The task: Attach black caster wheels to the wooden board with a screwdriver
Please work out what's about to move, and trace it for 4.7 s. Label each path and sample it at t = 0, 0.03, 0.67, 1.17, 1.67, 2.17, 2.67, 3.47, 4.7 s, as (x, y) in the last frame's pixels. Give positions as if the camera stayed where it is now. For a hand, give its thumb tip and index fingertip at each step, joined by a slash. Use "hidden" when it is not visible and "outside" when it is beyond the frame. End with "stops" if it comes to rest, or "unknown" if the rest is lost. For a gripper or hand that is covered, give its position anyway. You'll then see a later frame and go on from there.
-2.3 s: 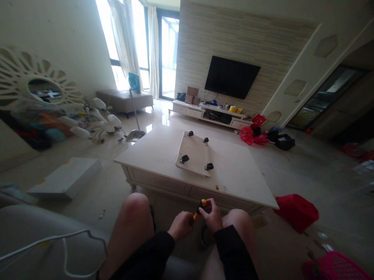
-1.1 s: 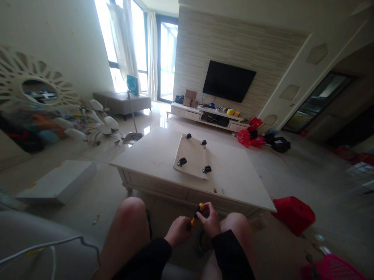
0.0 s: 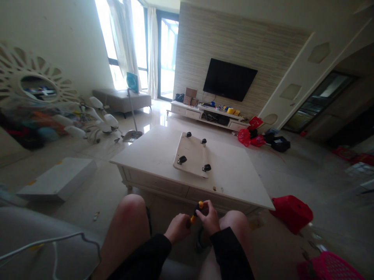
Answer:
yellow and black screwdriver: (196, 212) (196, 212) (196, 212) (198, 210) (241, 211) (257, 220) (280, 238) (276, 234) (274, 232)
left hand: (186, 229)/(189, 229) (186, 229)/(189, 229) (187, 230)/(190, 229) (190, 228)/(192, 226) (135, 185)/(139, 182) (123, 190)/(123, 185) (124, 189)/(124, 186) (122, 187)/(123, 187) (120, 189)/(123, 187)
right hand: (197, 210)/(201, 207) (197, 210)/(201, 207) (197, 210)/(201, 206) (197, 208)/(204, 202) (252, 210)/(248, 206) (267, 219)/(261, 213) (286, 236)/(278, 230) (283, 233)/(277, 228) (281, 232)/(275, 226)

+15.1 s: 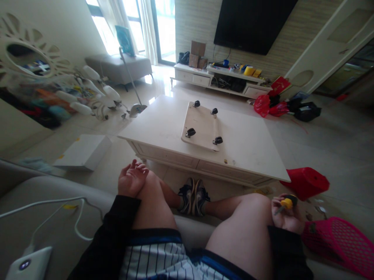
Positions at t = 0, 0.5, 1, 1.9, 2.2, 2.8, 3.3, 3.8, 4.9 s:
yellow and black screwdriver: (287, 203) (287, 203) (287, 203) (268, 194) (250, 174) (214, 125) (208, 123) (214, 127) (215, 126)
left hand: (132, 163)/(134, 161) (132, 162)/(134, 161) (133, 162)/(135, 161) (170, 168)/(169, 164) (184, 150)/(184, 147) (184, 136)/(183, 135) (191, 139)/(187, 138) (198, 142)/(193, 139) (201, 142)/(195, 138)
right hand: (294, 204)/(289, 196) (293, 204)/(289, 196) (294, 204)/(288, 196) (280, 191)/(275, 187) (260, 175)/(264, 172) (219, 122)/(225, 122) (209, 122)/(218, 118) (214, 127)/(223, 120) (216, 126)/(225, 119)

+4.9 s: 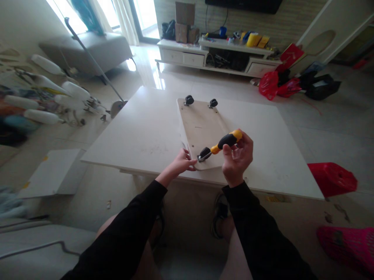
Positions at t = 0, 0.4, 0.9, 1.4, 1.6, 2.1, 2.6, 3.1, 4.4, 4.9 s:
left hand: (199, 160)/(191, 153) (194, 153)/(191, 147) (205, 156)/(212, 155) (207, 157)/(212, 157) (207, 157)/(211, 158) (208, 157)/(212, 158) (209, 157)/(211, 157) stops
right hand: (223, 146)/(237, 131) (224, 149)/(236, 132) (222, 151)/(239, 132) (223, 151)/(238, 132) (223, 152)/(237, 132) (221, 151)/(240, 135) (221, 149)/(236, 129) (215, 148)/(235, 133) (215, 146)/(227, 136) (214, 145)/(226, 137)

